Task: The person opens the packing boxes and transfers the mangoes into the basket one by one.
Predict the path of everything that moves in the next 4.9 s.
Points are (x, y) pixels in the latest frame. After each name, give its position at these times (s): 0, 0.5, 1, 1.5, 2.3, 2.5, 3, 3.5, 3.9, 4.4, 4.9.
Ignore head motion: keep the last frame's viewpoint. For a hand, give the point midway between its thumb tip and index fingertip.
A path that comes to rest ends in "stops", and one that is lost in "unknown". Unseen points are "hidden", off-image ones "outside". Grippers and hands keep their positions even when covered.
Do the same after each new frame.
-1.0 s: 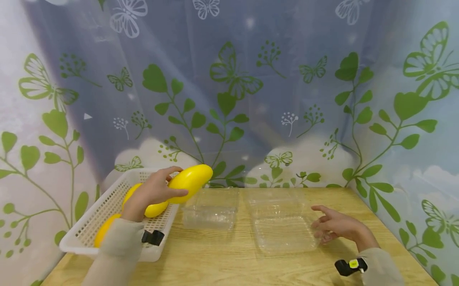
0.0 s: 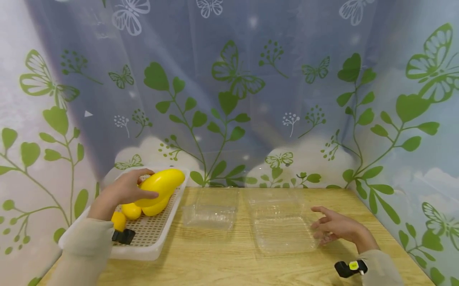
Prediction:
yellow mango: (159, 187) (153, 190) (149, 195) (148, 202) (143, 215) (143, 217) (142, 223) (142, 226) (142, 229) (142, 230) hidden
left hand: (161, 182) (155, 186) (149, 191) (150, 196) (149, 206) (149, 208) (148, 211) (146, 215) stops

